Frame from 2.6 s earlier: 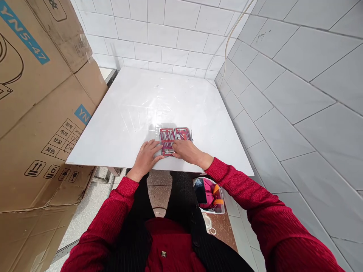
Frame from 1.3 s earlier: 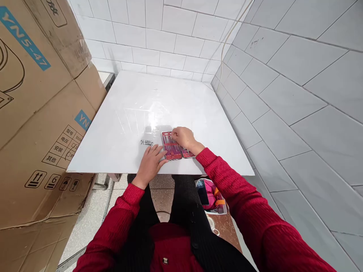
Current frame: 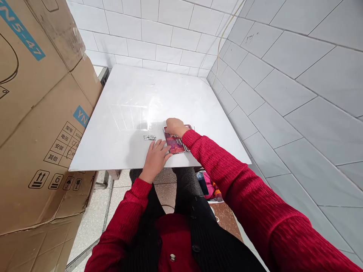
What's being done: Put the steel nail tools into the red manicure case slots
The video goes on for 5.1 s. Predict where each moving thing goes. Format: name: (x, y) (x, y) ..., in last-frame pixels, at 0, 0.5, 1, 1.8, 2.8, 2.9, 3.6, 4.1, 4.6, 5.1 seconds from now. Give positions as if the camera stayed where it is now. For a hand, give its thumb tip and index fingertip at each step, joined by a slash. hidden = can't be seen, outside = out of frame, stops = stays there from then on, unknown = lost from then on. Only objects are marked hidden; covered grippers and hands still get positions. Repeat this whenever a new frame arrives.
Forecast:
slim steel nail tool: hidden hidden (166, 131) (168, 133) (153, 133) (153, 133) (153, 133) hidden hidden hidden
slim steel nail tool: hidden hidden hidden hidden hidden hidden (166, 134) (155, 131) (154, 133) hidden
right hand: (168, 133)/(168, 131) (167, 134)/(167, 133) (166, 130)/(167, 133) (166, 129)/(169, 128) (168, 131)/(169, 132) (168, 133)/(169, 132) (166, 130)/(166, 135) (158, 127)/(158, 131) (172, 134)/(173, 134) (169, 132)/(170, 137)

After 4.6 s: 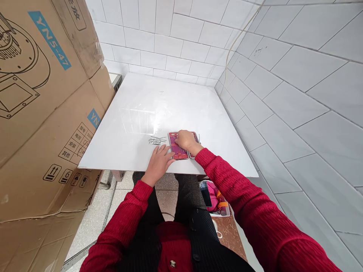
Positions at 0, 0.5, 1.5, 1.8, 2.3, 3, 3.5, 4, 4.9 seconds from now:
slim steel nail tool: hidden hidden hidden hidden (179, 141) (174, 136) (161, 137) (158, 137) hidden
right hand: (177, 140)/(178, 139) (174, 138)/(174, 142) (179, 140)/(183, 142) (179, 140)/(181, 140) (180, 142)/(179, 144) (172, 133)/(172, 135) (163, 134)/(162, 136) (180, 139)/(180, 141) (177, 138)/(178, 143)

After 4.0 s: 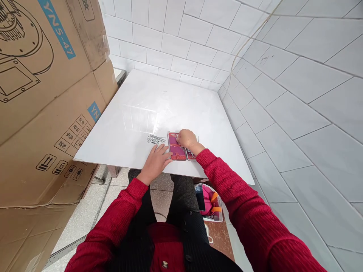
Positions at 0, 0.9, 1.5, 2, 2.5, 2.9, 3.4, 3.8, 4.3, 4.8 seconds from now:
right hand: (180, 140)/(179, 142) (177, 138)/(177, 143) (179, 141)/(179, 143) (175, 134)/(177, 139) (179, 141)/(180, 143) (179, 140)/(180, 143) (177, 138)/(179, 140) (176, 140)/(178, 140) (176, 140)/(178, 142) (174, 136)/(178, 135)

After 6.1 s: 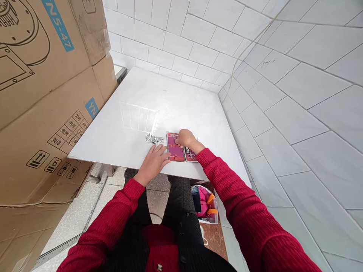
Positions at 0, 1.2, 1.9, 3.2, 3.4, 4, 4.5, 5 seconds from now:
steel cuticle nipper: hidden hidden (185, 141) (185, 141) (185, 141) (185, 141) (187, 140) (198, 135)
right hand: (177, 143)/(178, 146) (157, 131)/(156, 132) (194, 128)/(190, 127) (199, 134)/(197, 139) (204, 133)/(201, 136) (195, 131)/(199, 137) (196, 135)/(194, 136) (210, 131)/(207, 131)

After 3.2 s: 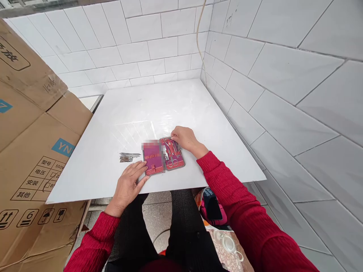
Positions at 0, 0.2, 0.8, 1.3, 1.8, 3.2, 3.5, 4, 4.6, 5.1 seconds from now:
steel cuticle nipper: (170, 146) (170, 146) (170, 146) (173, 144) (183, 134) stops
small steel nail clipper: (166, 155) (166, 155) (166, 155) (166, 155) (166, 155) (171, 163) (188, 142) stops
right hand: (175, 137)/(175, 142) (181, 133)/(180, 136) (171, 134)/(178, 139) (175, 137)/(175, 138) (190, 127)/(188, 128) (172, 165)/(177, 168) (192, 145)/(194, 149) (179, 157)/(180, 159) (174, 164)/(177, 164) (174, 164)/(177, 159)

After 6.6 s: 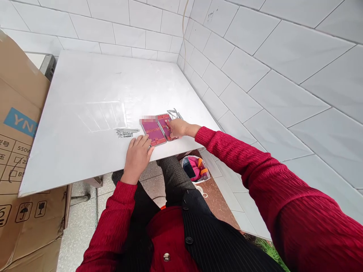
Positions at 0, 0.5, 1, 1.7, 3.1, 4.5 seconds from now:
small steel scissors: (170, 131) (173, 134) (177, 134) hidden (185, 128) hidden
right hand: (172, 138)/(169, 132) (174, 140)/(177, 142) (179, 136)/(180, 137) (173, 120)/(176, 123) (174, 119)/(175, 122) (162, 117)/(164, 119)

